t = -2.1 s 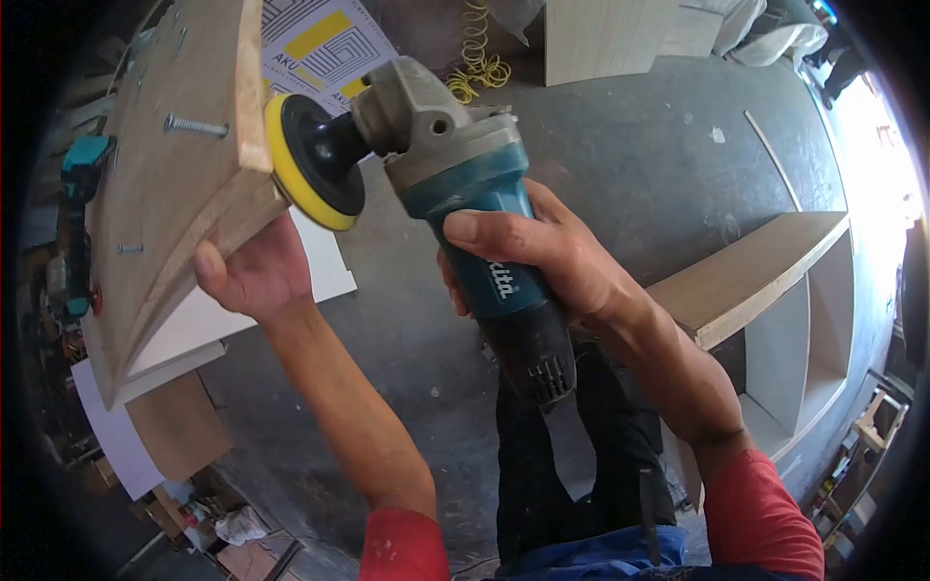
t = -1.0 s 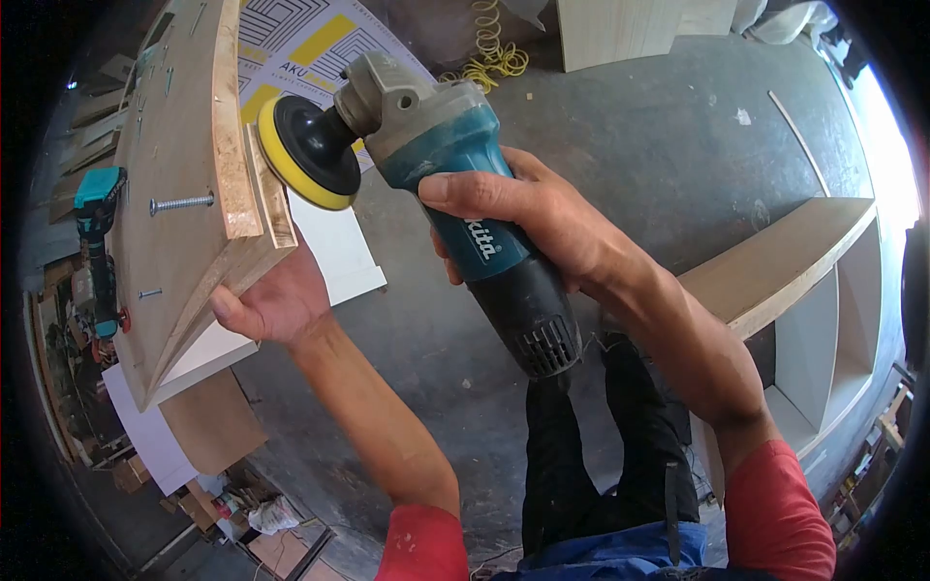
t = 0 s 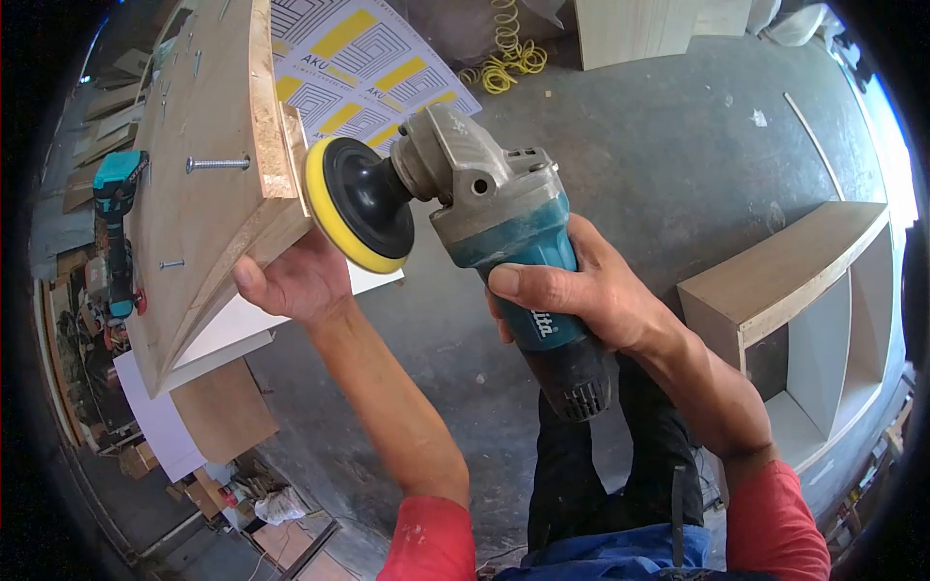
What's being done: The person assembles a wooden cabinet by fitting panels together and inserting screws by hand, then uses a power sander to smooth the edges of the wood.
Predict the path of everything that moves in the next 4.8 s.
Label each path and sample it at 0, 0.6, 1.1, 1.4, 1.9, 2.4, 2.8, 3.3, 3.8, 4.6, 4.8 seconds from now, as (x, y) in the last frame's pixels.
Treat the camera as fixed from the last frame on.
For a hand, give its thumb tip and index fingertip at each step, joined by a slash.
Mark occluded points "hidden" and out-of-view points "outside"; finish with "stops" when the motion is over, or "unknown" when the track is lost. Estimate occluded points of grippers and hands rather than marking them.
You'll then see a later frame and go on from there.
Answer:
teal angle grinder with yellow sanding disc: (511, 247) (474, 161) (495, 211) (513, 249) (520, 259) (527, 163) (696, 269) (797, 290) hidden (732, 549) (678, 564)
left hand: (231, 258)/(232, 181) (229, 262)/(223, 183) (230, 259)/(224, 183) (233, 254)/(230, 178) (233, 255)/(246, 177) (242, 265)/(223, 172) (358, 302)/(275, 291) (263, 196)/(198, 142) (646, 485)/(669, 414) (574, 524)/(613, 489) (589, 551)/(592, 530)
right hand: (497, 277)/(489, 254) (461, 179)/(465, 197) (481, 243)/(479, 229) (490, 275)/(485, 258) (496, 292)/(487, 255) (500, 180)/(497, 189) (641, 327)/(619, 312) (699, 331)/(677, 318) (740, 368)/(705, 363) (664, 506)/(652, 491) (639, 528)/(630, 511)

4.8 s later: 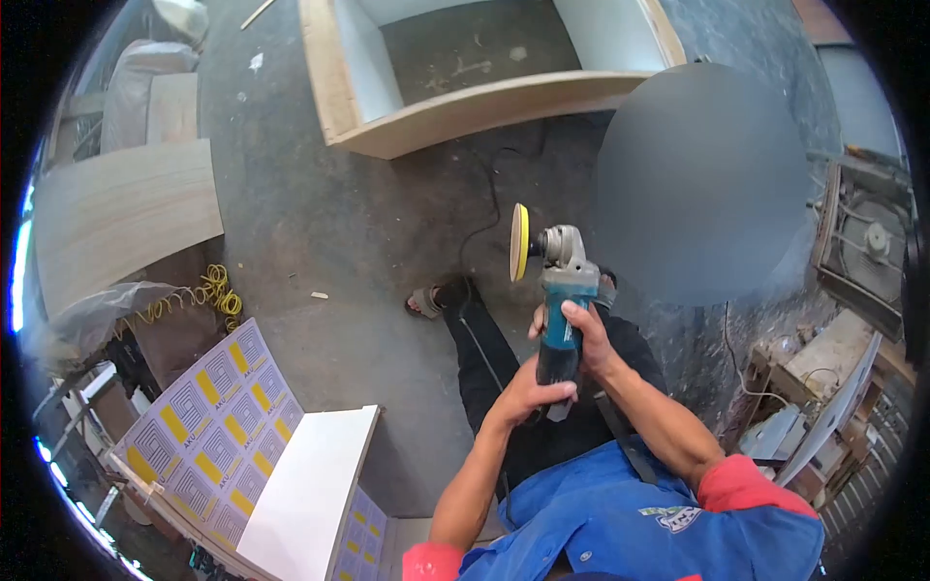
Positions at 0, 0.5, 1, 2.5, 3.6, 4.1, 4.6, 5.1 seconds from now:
teal angle grinder with yellow sanding disc: (567, 301) (592, 211) (568, 197) (574, 208) stops
light wood-grain panel with white back: (128, 215) (128, 215) (128, 215) (128, 215) (128, 215) (128, 215) (114, 203) (133, 192)
left hand: (570, 390)/(573, 355) (604, 244)/(586, 231) (587, 223)/(567, 216) (532, 444)/(533, 441) (327, 426)/(325, 418) (392, 398)/(391, 400) (337, 281)/(353, 286) (290, 322)/(306, 316)
right hand: (568, 300)/(544, 303) (614, 380)/(625, 370) (629, 373)/(634, 364) (891, 271)/(892, 269) (497, 222)/(490, 217) (96, 232)/(95, 227) (50, 262)/(44, 265) (61, 222)/(60, 230)

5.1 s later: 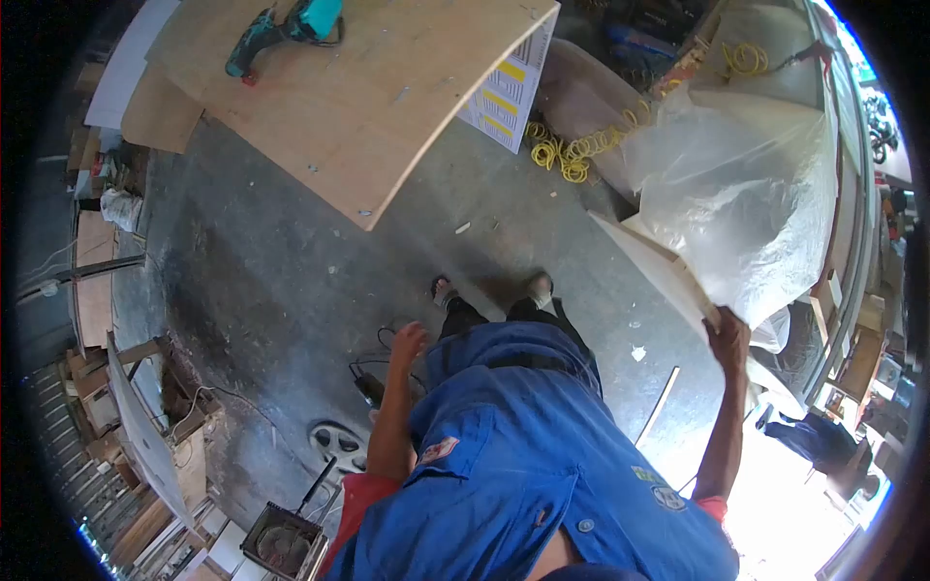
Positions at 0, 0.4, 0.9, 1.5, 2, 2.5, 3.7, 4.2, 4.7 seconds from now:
light wood-grain panel with white back: (666, 276) (588, 310) (523, 278) (520, 176) (481, 160) (456, 166) stops
left hand: (419, 325)/(418, 318) (482, 270)/(492, 283) (405, 304)/(422, 303) (425, 238)/(438, 233) (382, 262)/(377, 223) (378, 241)/(351, 209) (342, 244)/(352, 222) (332, 228)/(336, 207) (342, 222)/(344, 207)
right hand: (706, 319)/(713, 304) (651, 373)/(648, 355) (509, 337)/(478, 321) (471, 219)/(461, 215) (470, 164)/(501, 120) (499, 126)/(513, 107) (567, 39)/(542, 42) (567, 23)/(544, 24) (563, 19)/(543, 29)

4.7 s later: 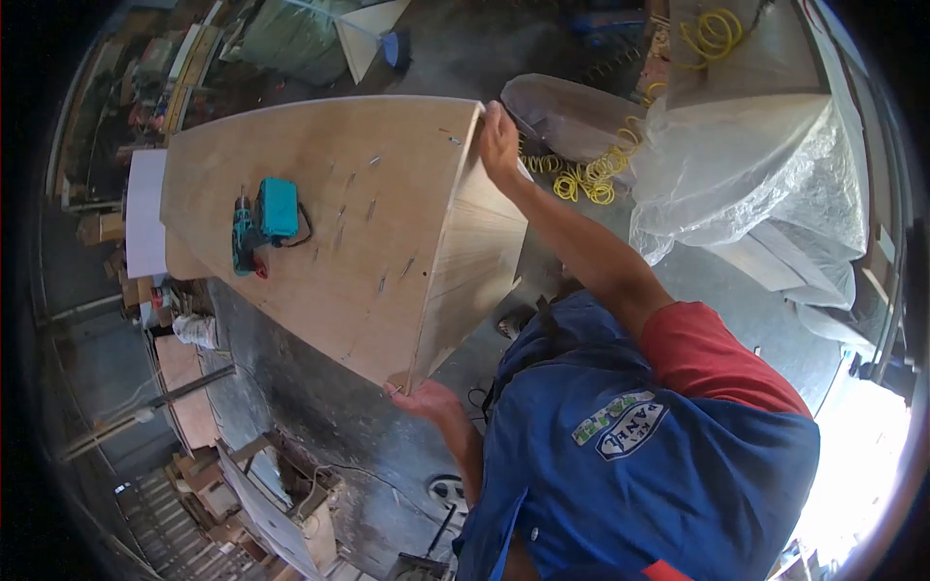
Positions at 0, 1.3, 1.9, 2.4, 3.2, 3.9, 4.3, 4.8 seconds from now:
light wood-grain panel with white back: (472, 254) (433, 302) (429, 312) (411, 390) (402, 372) (407, 381) (405, 380) (425, 266)
left hand: (383, 383)/(383, 359) (426, 369)/(396, 368) (421, 364)/(390, 371) (424, 362)/(385, 365) (423, 377)/(422, 358) (424, 368)/(427, 353) stops
right hand: (494, 100)/(484, 115) (421, 353)/(385, 353) (419, 353)/(392, 355) (424, 350)/(392, 353) (432, 338)/(400, 348) (417, 355)/(394, 341) (416, 357)/(394, 343) (418, 298)/(419, 243)

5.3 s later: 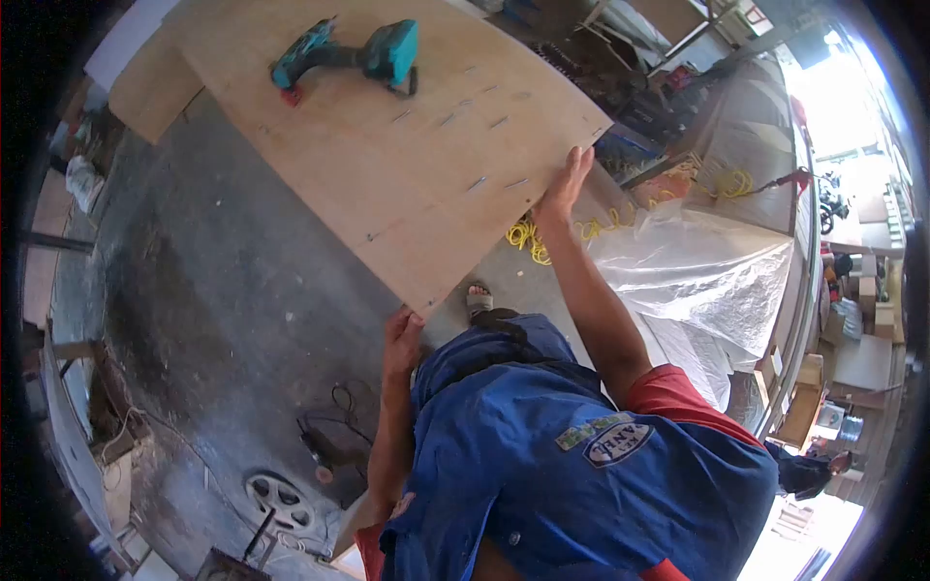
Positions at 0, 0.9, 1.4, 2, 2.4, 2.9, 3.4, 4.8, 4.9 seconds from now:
light wood-grain panel with white back: (485, 239) (384, 315) (375, 313) (379, 305) (399, 294) (401, 300) hidden (437, 315) (416, 333)
left hand: (419, 308)/(427, 301) (433, 301)/(447, 286) (445, 317)/(428, 272) (452, 305)/(443, 282) (442, 303)/(435, 278) (444, 308)/(434, 279) (464, 289)/(489, 250) (461, 311)/(453, 294) (467, 306)/(457, 287)
right hand: (578, 146)/(589, 136) (445, 304)/(421, 273) (446, 294)/(424, 273) (442, 303)/(428, 272) (482, 207)/(483, 196) (460, 216)/(471, 196) (460, 223)/(470, 216) (471, 379)/(486, 377) (469, 361)/(484, 364)

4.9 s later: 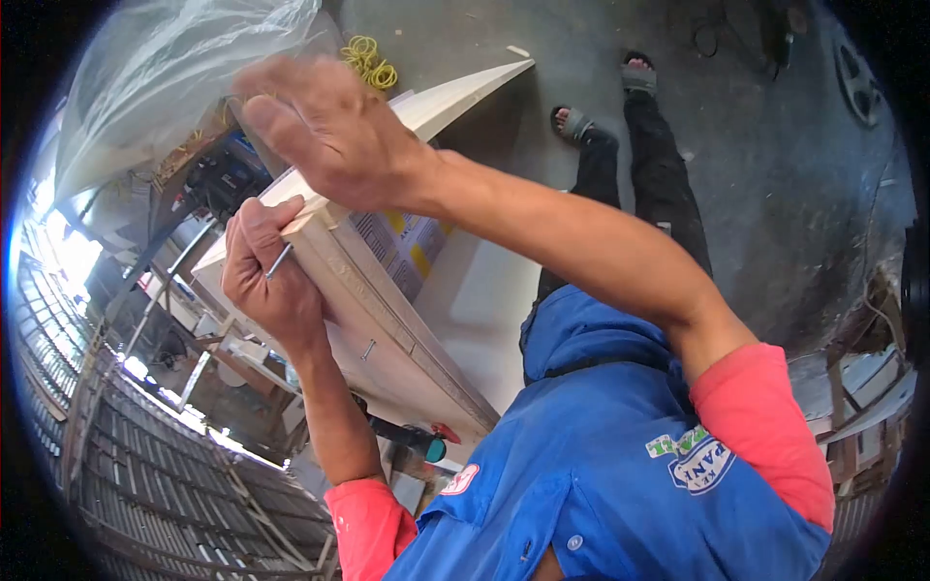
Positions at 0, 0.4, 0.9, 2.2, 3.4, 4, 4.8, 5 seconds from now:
light wood-grain panel with white back: (421, 116) (436, 118) (397, 135) (421, 110) (383, 122) (377, 122) (301, 133) (278, 150)
left hand: (258, 203)/(296, 202) (237, 208)/(289, 218) (257, 213)/(281, 212) (243, 220)/(277, 232) (249, 209)/(293, 221) (244, 209)/(301, 203) (252, 235)/(311, 211) (237, 235)/(302, 213)
right hand: (243, 117)/(247, 81) (223, 141)/(219, 83) (418, 26)/(407, 2) (262, 128)/(268, 60) (343, 303)/(364, 209) (359, 304)/(337, 205) (364, 301)/(340, 203) (373, 299)/(348, 206)

